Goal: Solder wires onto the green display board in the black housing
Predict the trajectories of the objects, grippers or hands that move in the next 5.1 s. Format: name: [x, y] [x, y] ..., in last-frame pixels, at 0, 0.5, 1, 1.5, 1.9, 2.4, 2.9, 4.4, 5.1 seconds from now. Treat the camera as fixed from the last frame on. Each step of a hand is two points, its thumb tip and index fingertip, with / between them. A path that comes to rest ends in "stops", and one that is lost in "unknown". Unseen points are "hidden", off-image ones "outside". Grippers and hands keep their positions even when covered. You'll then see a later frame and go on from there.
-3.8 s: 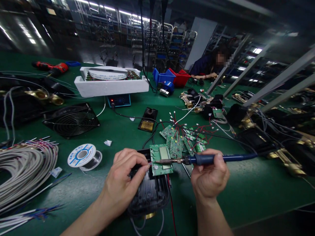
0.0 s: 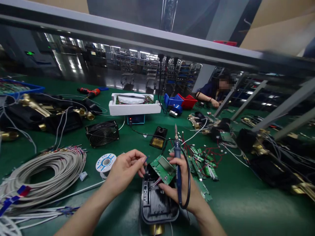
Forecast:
blue soldering iron: [178, 161] [180, 162] [178, 162] [178, 162] [180, 161] [190, 172] [192, 178] [193, 176] [179, 163]
white cable with blue wire ends: [91, 187] [97, 188] [97, 179] [97, 178] [97, 179] stops
left hand: [149, 158]/[147, 161] [152, 156]/[152, 162] [146, 162]/[145, 165] [147, 167]/[145, 170] [146, 167]/[144, 170] [145, 167]/[143, 170] [146, 168]/[143, 171] stops
right hand: [163, 182]/[169, 163] [165, 183]/[172, 168] [164, 184]/[172, 168] [164, 184]/[171, 167] [169, 180]/[174, 167] [199, 174]/[190, 166] [199, 173]/[190, 172] [202, 173]/[193, 171] [165, 183]/[176, 164]

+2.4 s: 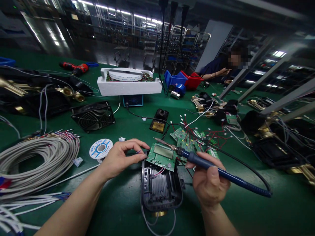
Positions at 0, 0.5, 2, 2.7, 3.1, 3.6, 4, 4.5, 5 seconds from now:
blue soldering iron: [199, 161] [202, 168] [203, 166] [185, 150] [183, 149] [183, 150] [183, 149] [183, 150] [169, 159]
white cable with blue wire ends: [88, 170] [88, 171] [88, 170] [87, 170] [71, 177] [83, 172] [85, 170] [86, 170] [85, 173]
right hand: [211, 164]/[200, 154] [211, 163]/[199, 161] [215, 163]/[202, 159] [169, 171]/[181, 151] [169, 166]/[179, 149] [169, 166]/[178, 149] [168, 166]/[178, 148] [169, 166]/[178, 149] [165, 175]/[163, 168]

